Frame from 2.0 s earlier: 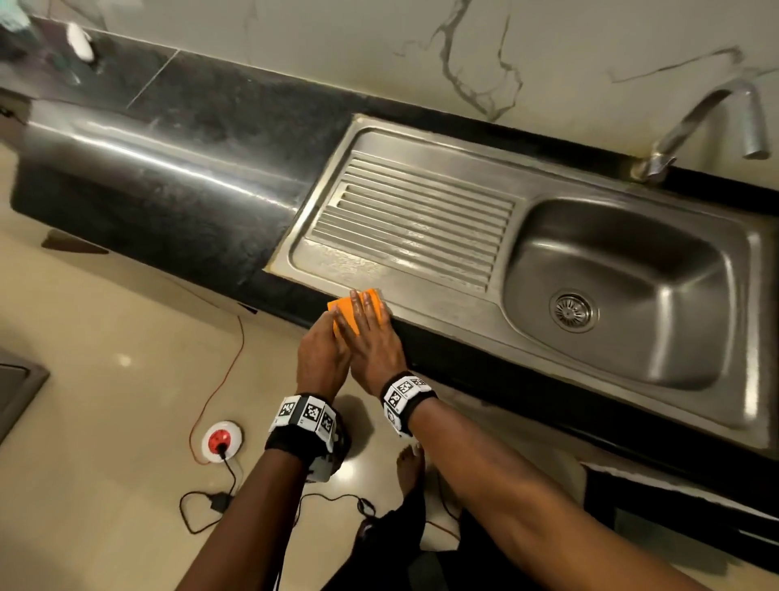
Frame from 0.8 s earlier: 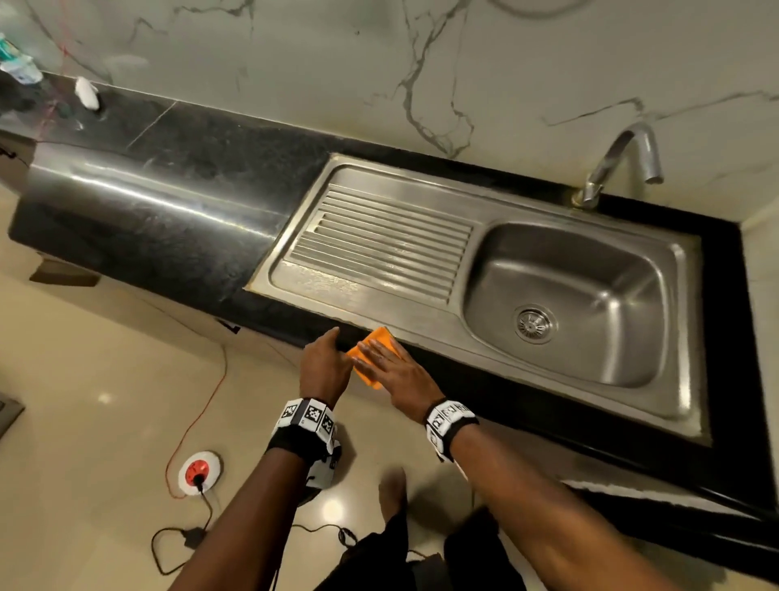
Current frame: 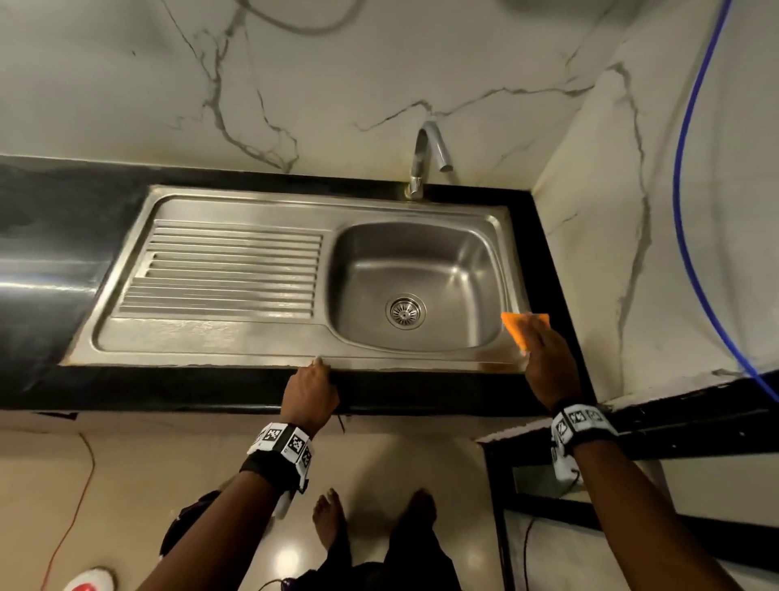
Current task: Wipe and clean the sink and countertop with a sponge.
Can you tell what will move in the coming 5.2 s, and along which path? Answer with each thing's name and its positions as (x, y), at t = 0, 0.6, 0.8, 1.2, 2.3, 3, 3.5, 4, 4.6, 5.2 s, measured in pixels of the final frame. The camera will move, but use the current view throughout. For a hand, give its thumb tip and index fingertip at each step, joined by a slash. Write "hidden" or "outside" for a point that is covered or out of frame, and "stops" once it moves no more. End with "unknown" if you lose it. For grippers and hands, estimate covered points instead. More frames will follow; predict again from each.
orange sponge cloth: (523, 328) (397, 343) (383, 321) (369, 360) (407, 266) (411, 247) (418, 198) (416, 251) (543, 309) (511, 386)
left hand: (326, 389)/(325, 383) (303, 380)/(300, 358) (312, 367)/(313, 351) (359, 342)/(352, 344) (311, 315)/(323, 339) (322, 308)/(333, 334) (322, 310)/(330, 333) (317, 321)/(318, 331) (344, 369)/(339, 359) (340, 379)/(338, 363)
right hand: (535, 353)/(521, 328) (406, 357)/(390, 336) (389, 316)/(382, 311) (365, 362)/(368, 345) (407, 237)/(401, 263) (408, 221)/(409, 247) (414, 166)/(415, 184) (406, 218)/(412, 240) (554, 321)/(542, 304) (488, 402)/(499, 372)

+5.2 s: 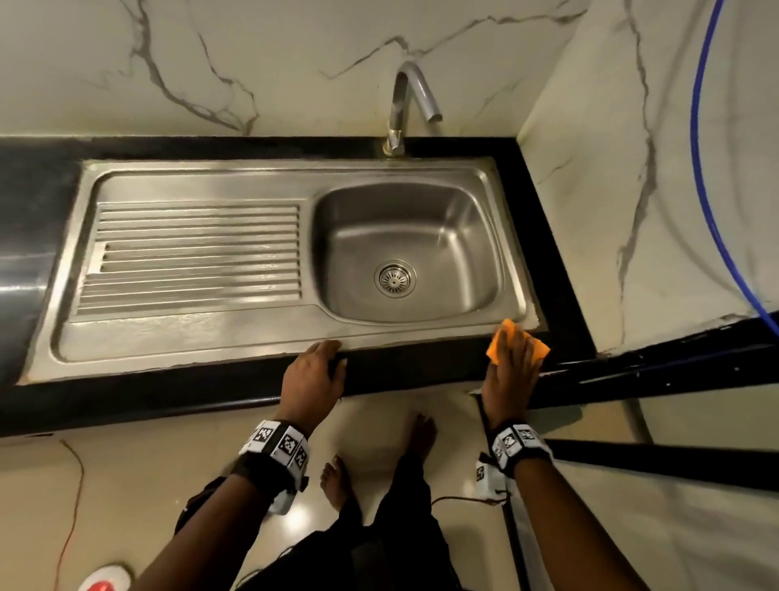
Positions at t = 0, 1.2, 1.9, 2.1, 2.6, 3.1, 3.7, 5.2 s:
orange sponge cloth: (516, 347) (325, 380) (518, 306) (502, 319) (322, 335) (263, 340) (242, 342) (256, 286)
left hand: (344, 362)/(339, 346) (266, 377)/(264, 363) (326, 365)/(325, 367) (322, 367)/(324, 361) (281, 384)/(284, 353) (247, 376)/(231, 366) (228, 380)/(193, 358) (244, 335)/(219, 322)
right hand: (494, 365)/(503, 334) (346, 406)/(306, 385) (509, 327)/(503, 303) (486, 341)/(486, 318) (310, 364)/(304, 338) (288, 369)/(243, 347) (255, 367)/(217, 346) (287, 295)/(244, 304)

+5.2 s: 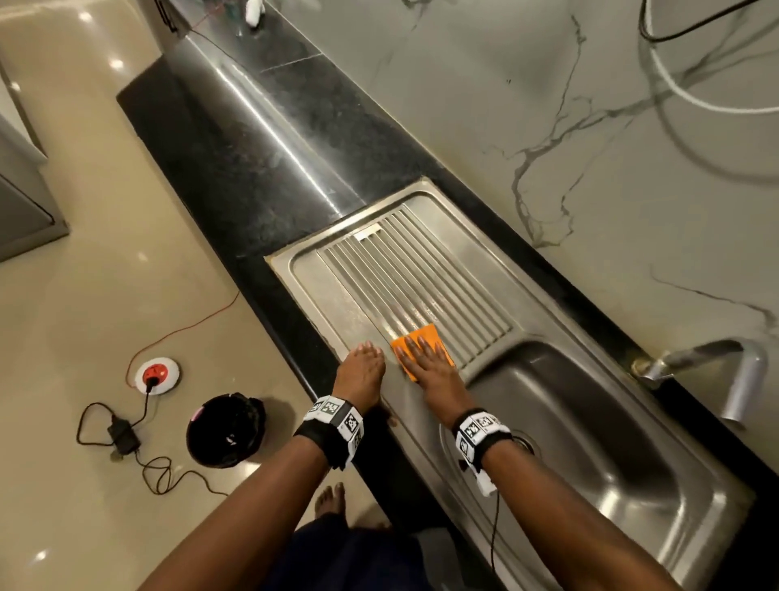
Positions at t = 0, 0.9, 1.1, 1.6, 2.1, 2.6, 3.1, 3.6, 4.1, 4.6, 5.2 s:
orange sponge cloth: (421, 350) (441, 357) (403, 301) (451, 365) (419, 283) (463, 362) (424, 284) (478, 353) (437, 279) (490, 350) (450, 272)
left hand: (377, 371)/(375, 344) (399, 396)/(373, 358) (385, 369)/(370, 322) (389, 382)/(368, 322) (374, 363)/(370, 320) (410, 378)/(371, 343) (389, 337)/(375, 322) (405, 366)/(381, 342) (391, 349)/(395, 341) (395, 369)/(396, 347) (393, 359)/(398, 346)
right hand: (431, 381)/(400, 352) (472, 376)/(434, 346) (431, 316)/(396, 298) (467, 405)/(428, 368) (439, 304)/(406, 290) (483, 400)/(445, 367) (444, 305)/(416, 289) (507, 398)/(464, 353) (459, 300)/(429, 279) (517, 395)/(475, 348) (474, 293)/(443, 271)

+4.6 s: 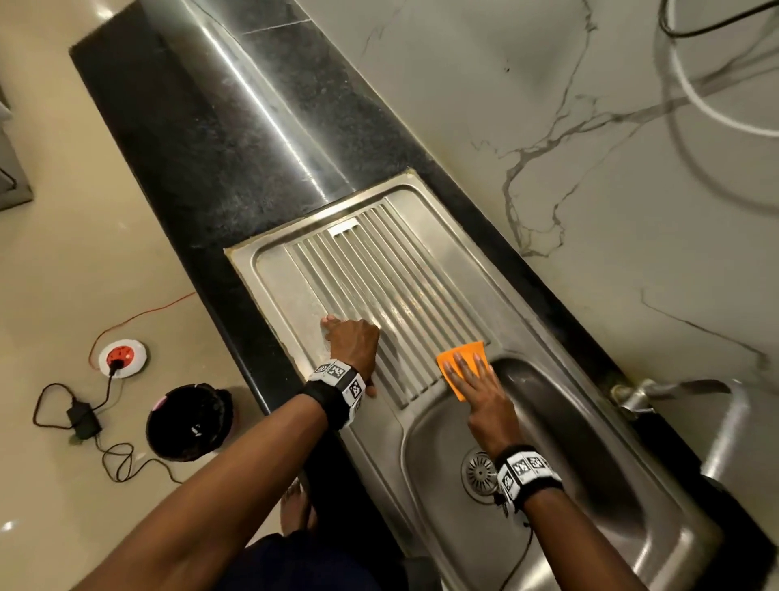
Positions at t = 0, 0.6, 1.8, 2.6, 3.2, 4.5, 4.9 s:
orange sponge cloth: (464, 367) (428, 279) (470, 262) (512, 349) (489, 291) (499, 269) (559, 353)
left hand: (358, 384)/(362, 359) (357, 372)/(364, 358) (421, 371)/(398, 294) (409, 339)/(401, 298) (416, 354)/(404, 310) (437, 352)/(420, 275) (433, 343)/(425, 271)
right hand: (488, 417)/(448, 365) (452, 303)/(421, 277) (479, 276)/(463, 260) (516, 386)/(492, 356) (494, 321)/(476, 288) (513, 303)/(483, 271) (560, 388)/(539, 354)

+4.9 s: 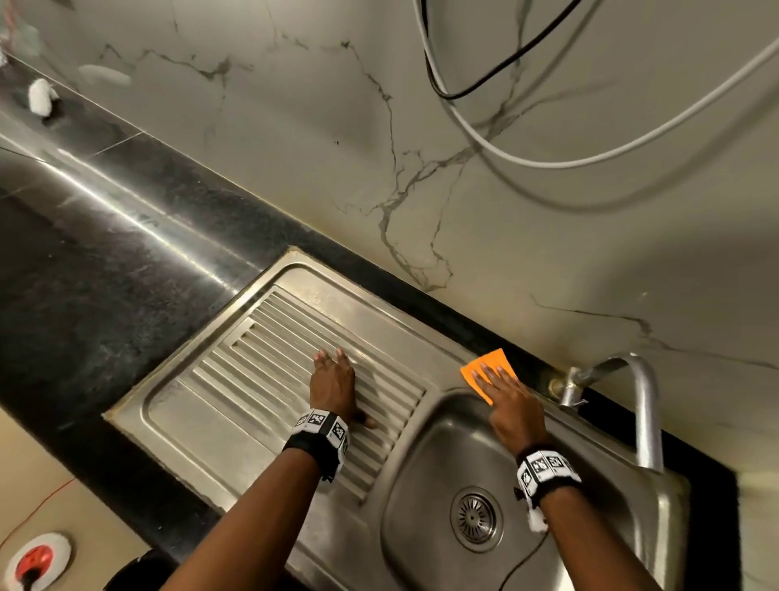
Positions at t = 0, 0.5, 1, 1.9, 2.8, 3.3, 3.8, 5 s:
orange sponge cloth: (489, 374) (378, 282) (452, 325) (436, 315) (511, 363) (442, 367) (406, 434) outside
left hand: (369, 417)/(336, 347) (375, 426)/(347, 358) (364, 414)/(338, 346) (366, 419)/(343, 356) (363, 408)/(332, 347) (367, 420)/(337, 348) (359, 404)/(337, 351) (370, 566)/(368, 429)
right hand: (503, 408)/(474, 381) (396, 297)/(366, 285) (474, 354)/(445, 323) (456, 329)/(437, 317) (497, 383)/(507, 356) (444, 387)/(438, 365) (404, 471)/(397, 426) outside

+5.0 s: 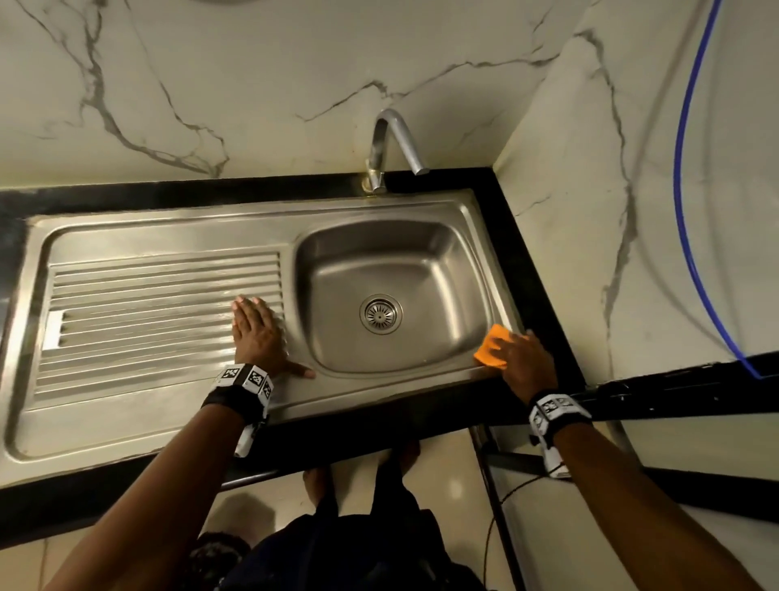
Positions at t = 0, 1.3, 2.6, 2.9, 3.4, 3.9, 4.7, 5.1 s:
orange sponge cloth: (495, 347) (502, 332) (486, 273) (498, 308) (504, 306) (454, 211) (361, 213) (438, 160)
left hand: (320, 376)/(254, 309) (343, 341)/(264, 294) (347, 337)/(268, 290) (347, 340)/(268, 290) (317, 307)/(272, 291) (308, 332)/(251, 293) (308, 329)/(253, 278) (309, 332)/(255, 281)
right hand: (509, 370)/(489, 359) (506, 371)/(497, 337) (494, 296)/(479, 282) (508, 341)/(490, 313) (518, 304)/(506, 303) (433, 234)/(446, 209) (378, 226)/(358, 231) (448, 184)/(437, 148)

